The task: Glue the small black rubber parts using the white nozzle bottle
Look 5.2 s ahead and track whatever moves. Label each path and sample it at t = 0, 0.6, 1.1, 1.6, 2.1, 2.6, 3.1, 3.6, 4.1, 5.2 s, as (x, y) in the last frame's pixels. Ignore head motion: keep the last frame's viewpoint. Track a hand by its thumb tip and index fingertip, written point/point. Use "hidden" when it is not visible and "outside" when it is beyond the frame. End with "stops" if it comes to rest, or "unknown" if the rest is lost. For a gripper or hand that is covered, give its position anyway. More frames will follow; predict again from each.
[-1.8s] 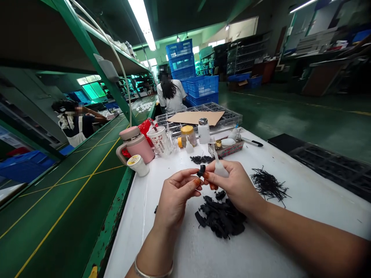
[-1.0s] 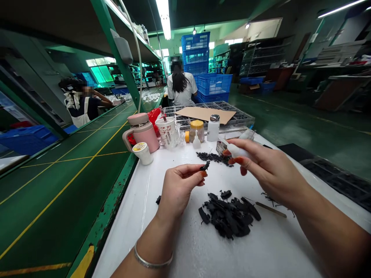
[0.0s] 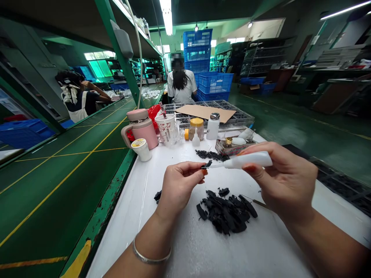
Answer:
white nozzle glue bottle: (250, 161) (251, 162) (251, 162) (266, 146) (231, 163) (238, 163) (242, 175) (243, 180) stops
small black rubber part: (207, 164) (207, 165) (207, 165) (206, 164) (210, 165) (217, 163) (217, 173) (215, 178) stops
left hand: (208, 171)/(208, 164) (209, 171)/(208, 165) (209, 170)/(208, 165) (207, 169)/(207, 164) (213, 172)/(210, 169) (211, 174)/(207, 169) (210, 175)/(204, 172) (212, 181)/(203, 179) (208, 173)/(202, 172) (213, 181)/(210, 179)
right hand: (240, 163)/(242, 158) (239, 163)/(242, 159) (240, 163)/(243, 160) (263, 144)/(254, 145) (215, 169)/(212, 163) (218, 166)/(219, 167) (222, 174)/(220, 176) (222, 180)/(222, 187) (224, 179)/(225, 186) (225, 181)/(221, 181)

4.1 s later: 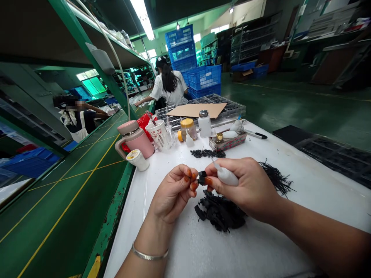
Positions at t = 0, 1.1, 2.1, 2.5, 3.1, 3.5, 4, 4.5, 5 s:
white nozzle glue bottle: (227, 176) (226, 179) (224, 183) (224, 177) (221, 171) (220, 181) (222, 189) (222, 171) (220, 169)
left hand: (194, 176)/(189, 175) (199, 183)/(199, 181) (200, 183)/(201, 176) (201, 180)/(199, 175) (202, 181)/(203, 175) (202, 184)/(201, 179) (202, 184)/(205, 179) (195, 174)/(193, 168) (199, 175)/(196, 170)
right hand: (209, 180)/(210, 187) (210, 181)/(206, 183) (212, 179)/(205, 180) (212, 174)/(209, 178) (210, 172)/(210, 178) (215, 177)/(208, 180) (209, 181)/(205, 182) (206, 172)/(207, 176) (206, 174)/(206, 178)

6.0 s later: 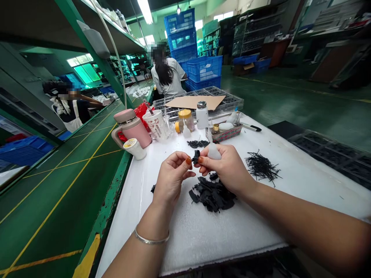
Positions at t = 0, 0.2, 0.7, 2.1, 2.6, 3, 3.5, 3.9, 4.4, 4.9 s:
white nozzle glue bottle: (214, 153) (213, 153) (209, 153) hidden hidden hidden (224, 135) (224, 135) (222, 136) (230, 129)
left hand: (194, 157)/(189, 160) (192, 158)/(188, 159) (196, 161)/(191, 154) (194, 161)/(191, 154) (202, 181)/(203, 174) (194, 169)/(193, 167) (192, 160)/(189, 165) (187, 157)/(186, 161) (146, 189)/(151, 184) (155, 183)/(152, 182)

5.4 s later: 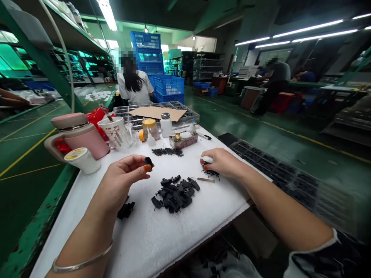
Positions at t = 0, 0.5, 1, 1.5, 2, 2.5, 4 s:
white nozzle glue bottle: (207, 160) (210, 161) (208, 162) (205, 144) (162, 162) (159, 176) (188, 136)
small black rubber part: (149, 162) (149, 164) (147, 164) (143, 168) (141, 169) (144, 166) (174, 137)
left hand: (152, 166)/(149, 161) (152, 167)/(149, 163) (150, 168)/(148, 163) (145, 170)/(147, 158) (145, 172)/(148, 161) (149, 171)/(151, 160) (124, 153)/(122, 150)
right hand: (205, 167)/(206, 165) (208, 166)/(209, 168) (206, 166)/(205, 168) (190, 150)/(193, 152) (141, 167)/(150, 169) (152, 169)/(148, 176) (173, 138)/(177, 139)

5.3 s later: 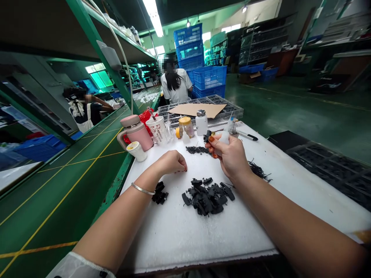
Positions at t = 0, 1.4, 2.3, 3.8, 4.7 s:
white nozzle glue bottle: (224, 137) (197, 159) (203, 150) (209, 141) (198, 159)
small black rubber part: (207, 137) (184, 159) (177, 162) (177, 162) (185, 163)
left hand: (182, 169)/(186, 171) (184, 166)/(184, 161) (177, 168)/(177, 163) stops
right hand: (207, 137)/(211, 139) (184, 163)/(188, 164) (193, 155)/(199, 150) (201, 144)/(207, 138) (183, 165)/(188, 166)

